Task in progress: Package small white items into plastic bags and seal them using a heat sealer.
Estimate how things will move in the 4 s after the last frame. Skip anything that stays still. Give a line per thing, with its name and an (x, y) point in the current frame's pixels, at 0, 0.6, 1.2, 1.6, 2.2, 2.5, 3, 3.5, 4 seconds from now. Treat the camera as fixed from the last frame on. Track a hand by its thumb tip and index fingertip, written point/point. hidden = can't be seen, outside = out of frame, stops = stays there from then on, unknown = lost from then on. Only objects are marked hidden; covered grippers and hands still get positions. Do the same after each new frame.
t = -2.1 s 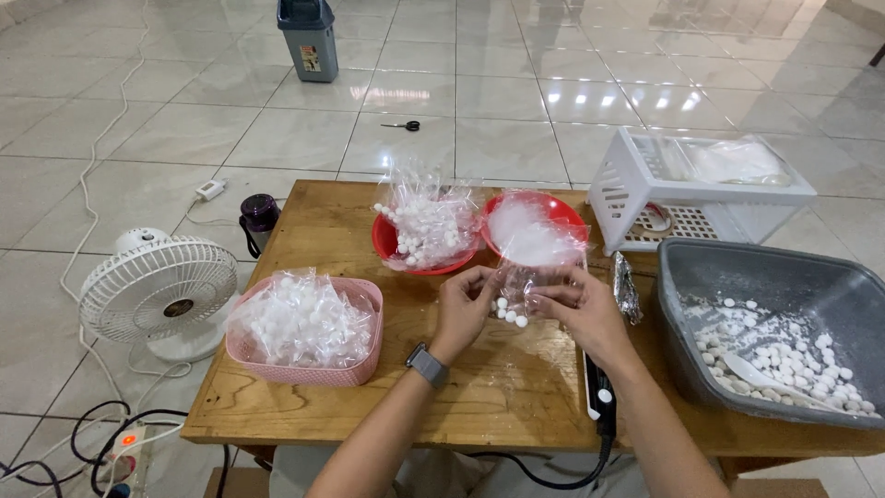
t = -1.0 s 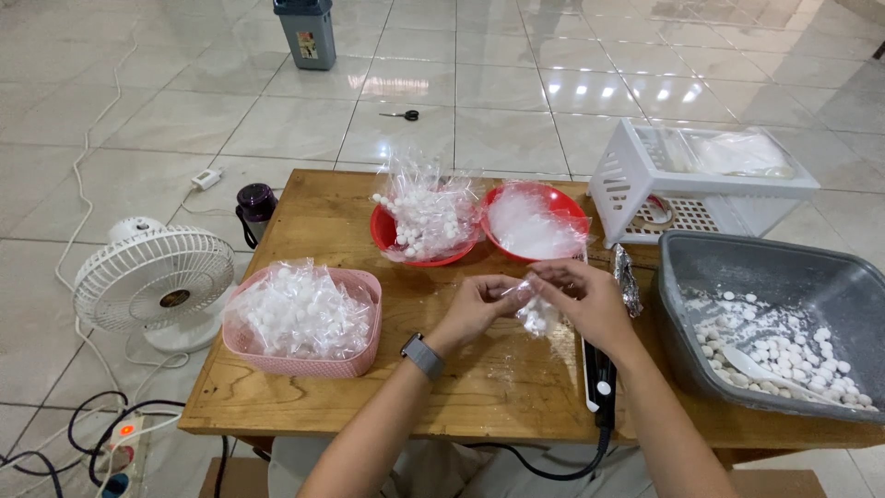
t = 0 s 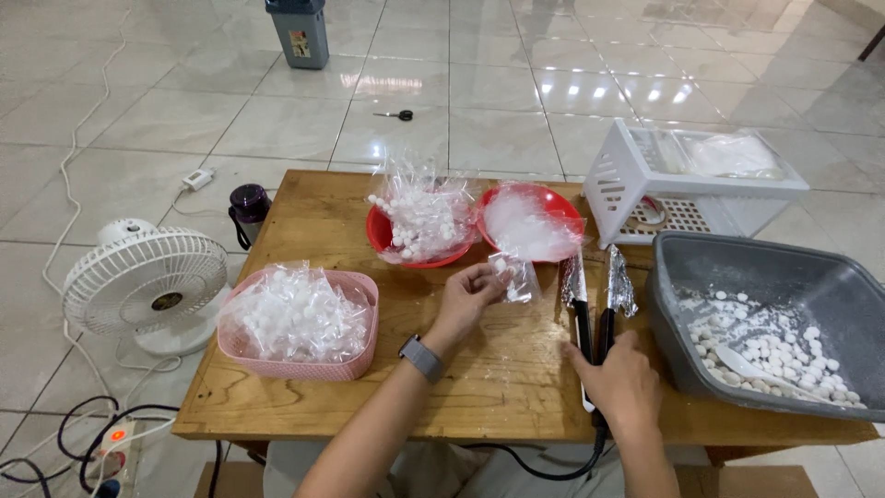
foil-wrapped hair straightener used as heat sealer: (596, 332) (596, 344) (562, 339) (556, 344) (561, 343) (557, 342) (555, 342) (559, 335) (609, 350)
left hand: (506, 279)/(505, 273) (516, 278)/(511, 264) (517, 280)/(509, 267) (514, 281)/(507, 267) (513, 278)/(506, 270) (510, 279)/(504, 267) (513, 276)/(506, 264) (513, 275)/(506, 265) (513, 271)/(507, 255)
right hand: (559, 340)/(619, 349) (601, 373)/(574, 366) (565, 356)/(550, 376) (555, 361)/(541, 364) (562, 362)/(553, 361) (555, 363)/(546, 363) (554, 366)/(547, 361) (557, 356)/(548, 353) (586, 375)/(617, 372)

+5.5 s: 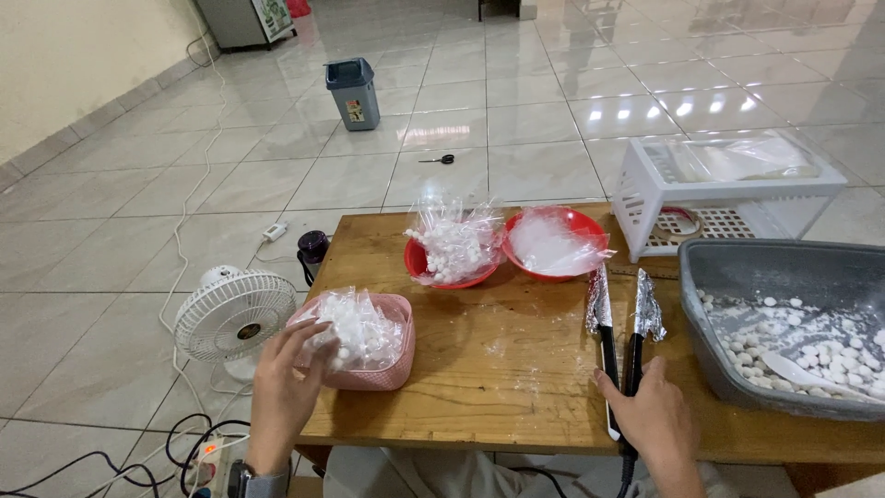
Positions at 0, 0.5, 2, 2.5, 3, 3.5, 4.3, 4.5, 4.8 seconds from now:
left hand: (335, 350)/(328, 326) (350, 340)/(346, 317) (559, 301)/(545, 286) (576, 331)/(577, 328) (547, 308)/(550, 304) (562, 317)/(562, 323) (555, 316)/(552, 302) (545, 306)/(546, 299) (538, 295)/(546, 293)
right hand: (597, 371)/(642, 387) (598, 367)/(642, 387) (570, 295)/(569, 294) (557, 297)/(556, 294) (572, 290)/(569, 283) (571, 283)/(580, 278) (575, 275)/(591, 254) (558, 301)/(582, 267) (577, 303)/(572, 291)

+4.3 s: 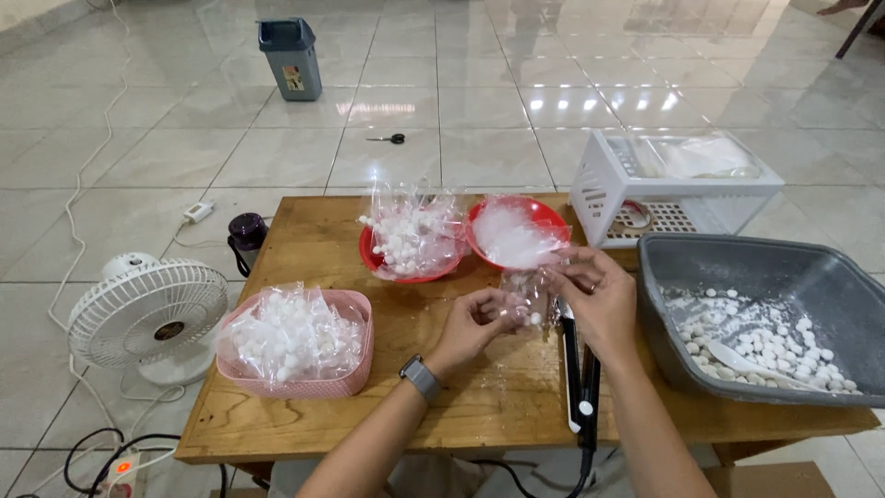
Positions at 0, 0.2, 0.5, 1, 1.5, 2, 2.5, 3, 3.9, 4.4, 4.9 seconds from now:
foil-wrapped hair straightener used as heat sealer: (581, 357) (581, 357) (581, 357) (581, 357) (581, 357) (584, 341) (618, 360) (572, 358) stops
left hand: (525, 314)/(521, 299) (514, 303)/(514, 295) (506, 291)/(512, 288) (514, 305)/(513, 290) (522, 309)/(523, 299) (509, 299)/(511, 296) (508, 290)/(511, 290) (517, 301)/(518, 304) (516, 298)/(520, 300) stops
right hand: (547, 272)/(563, 250) (529, 298)/(552, 262) (546, 299)/(542, 287) (549, 301)/(532, 300) (535, 283)/(537, 270) (547, 350)/(604, 354) (612, 378)/(596, 378) (566, 368)/(559, 382) (569, 369)/(546, 375) (572, 366)/(561, 387) (575, 364)/(563, 388)

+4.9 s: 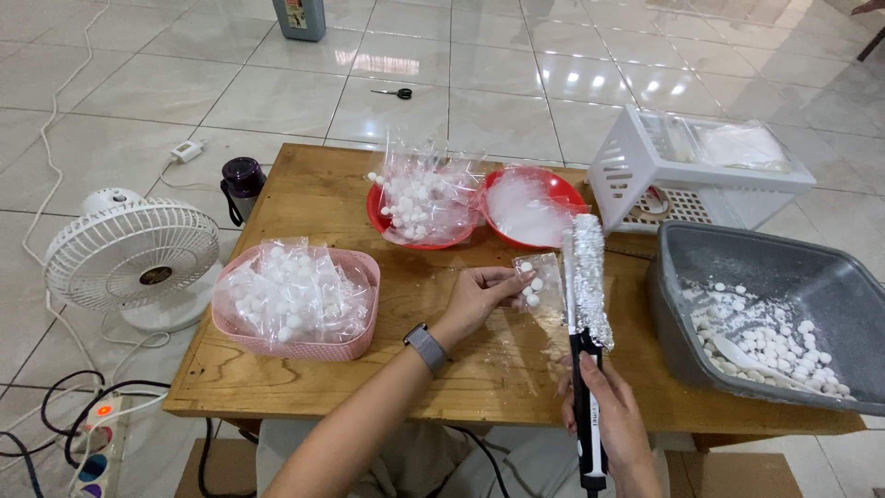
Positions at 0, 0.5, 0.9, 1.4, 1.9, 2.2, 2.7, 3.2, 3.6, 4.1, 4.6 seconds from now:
foil-wrapped hair straightener used as heat sealer: (588, 346) (604, 346) (605, 342) (598, 341) (593, 343) (588, 338) (600, 351) (618, 379) stops
small clear bag of white tablets: (538, 282) (538, 278) (521, 267) (327, 278) hidden hidden hidden hidden hidden hidden hidden
small clear bag of white tablets: hidden hidden hidden hidden hidden hidden (472, 256) (565, 369) (540, 363) (540, 362) (546, 382)
left hand: (529, 279)/(531, 284) (525, 277)/(529, 276) (509, 264)/(504, 261) (328, 263)/(312, 245) (400, 247)/(379, 248) (377, 227)/(382, 238) (454, 245)/(469, 245) (567, 373)/(564, 325) (519, 337)/(525, 349) (536, 380)/(532, 356) (541, 388)/(527, 354)
right hand: (585, 356)/(569, 378) (601, 353)/(577, 365) (579, 372)/(618, 357) (571, 375)/(614, 362) (567, 370)/(608, 362) (564, 370)/(601, 363) (582, 361)/(625, 343) (574, 367)/(572, 342) (573, 370)/(564, 363) (574, 381)/(561, 379) (556, 368)/(561, 345)

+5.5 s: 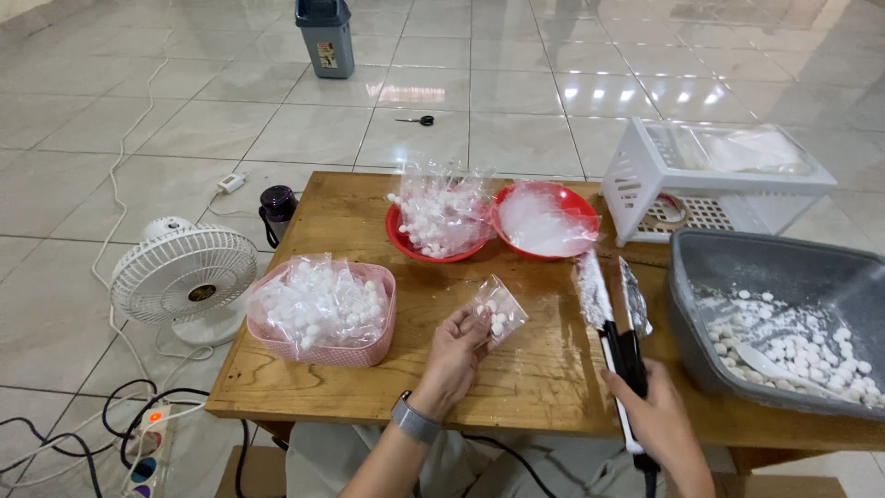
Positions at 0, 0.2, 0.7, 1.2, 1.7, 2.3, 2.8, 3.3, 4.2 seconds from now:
foil-wrapped hair straightener used as heat sealer: (619, 343) (632, 351) (569, 359) (568, 361) (572, 363) (568, 363) (563, 363) (584, 360) (635, 343)
small clear bag of white tablets: (499, 310) (501, 307) (524, 315) (522, 314) (518, 307) (517, 308) (515, 308) (516, 307) (317, 303)
left hand: (489, 318)/(486, 306) (487, 311)/(486, 304) (508, 314)/(502, 309) (507, 315)/(504, 311) (502, 308)/(499, 303) (501, 306)/(499, 302) (502, 306)/(501, 302) (499, 306)/(498, 302) (314, 302)/(287, 279)
right hand: (607, 364)/(630, 364) (628, 391)/(620, 384) (570, 394)/(550, 384) (569, 399)/(551, 381) (575, 405)/(551, 380) (572, 397)/(548, 376) (567, 397)/(543, 377) (586, 396)/(553, 393) (607, 381)/(657, 371)

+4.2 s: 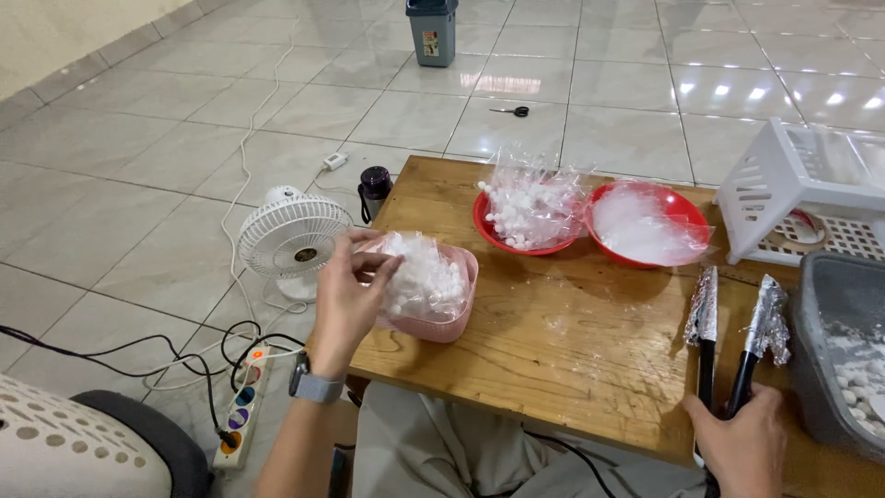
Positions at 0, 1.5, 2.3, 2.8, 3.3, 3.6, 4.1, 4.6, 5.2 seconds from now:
foil-wrapped hair straightener used as heat sealer: (727, 360) (732, 359) (725, 345) (725, 340) (734, 346) (731, 349) (736, 378) stops
small clear bag of white tablets: hidden hidden hidden hidden hidden hidden (599, 259) (653, 283) (615, 266)
left hand: (401, 261)/(381, 238) (418, 260)/(406, 224) (450, 303)/(445, 257) (465, 292)/(461, 264) (530, 220)/(498, 218) (532, 213)/(538, 221) (611, 221)/(595, 229) (638, 290)/(638, 272) (594, 250)/(597, 260)
right hand: (687, 395)/(750, 396) (695, 378)/(754, 386) (694, 371)/(753, 384) (692, 366)/(750, 376) (698, 369)/(754, 382) (694, 370)/(749, 378) (652, 322)/(681, 280) (665, 272)/(675, 253) (632, 268)/(642, 241)

